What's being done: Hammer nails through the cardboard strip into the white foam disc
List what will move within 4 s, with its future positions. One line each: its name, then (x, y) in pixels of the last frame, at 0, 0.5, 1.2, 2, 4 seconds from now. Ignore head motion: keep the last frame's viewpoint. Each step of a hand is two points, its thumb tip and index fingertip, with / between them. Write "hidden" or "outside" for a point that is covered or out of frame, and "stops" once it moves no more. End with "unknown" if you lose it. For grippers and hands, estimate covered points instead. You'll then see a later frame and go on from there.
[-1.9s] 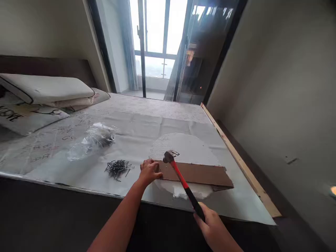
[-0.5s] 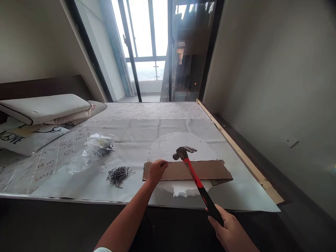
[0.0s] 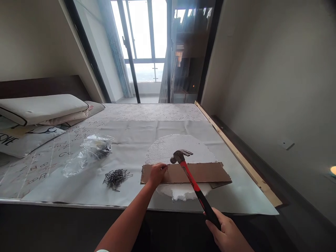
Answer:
red and black claw hammer: (196, 188) (188, 186) (187, 187) (186, 189) hidden
left hand: (167, 167)/(169, 168) (167, 169)/(169, 171) (167, 170)/(168, 173) (166, 172)/(168, 174) (160, 168)/(161, 169)
right hand: (204, 217)/(201, 216) (198, 215)/(195, 214) stops

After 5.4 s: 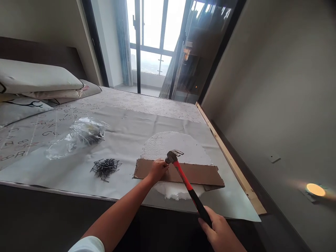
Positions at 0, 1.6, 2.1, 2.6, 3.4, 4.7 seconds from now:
red and black claw hammer: (188, 186) (190, 190) (196, 192) (203, 194) (210, 190) (195, 190)
small dark nail: hidden hidden hidden (123, 162) (174, 163) (173, 166)

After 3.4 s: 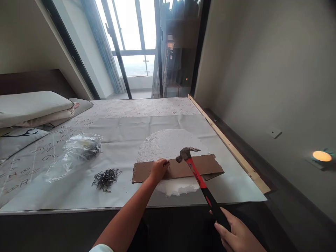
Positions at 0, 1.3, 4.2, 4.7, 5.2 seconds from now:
red and black claw hammer: (202, 184) (188, 188) hidden (202, 183) (202, 179)
small dark nail: hidden hidden (167, 164) (176, 162) (177, 163)
left hand: (169, 163)/(171, 165) (169, 166)/(169, 169) (166, 167)/(168, 167) (177, 163)/(178, 163) (177, 164)/(178, 165)
right hand: (211, 220)/(206, 216) (197, 215)/(195, 213) unknown

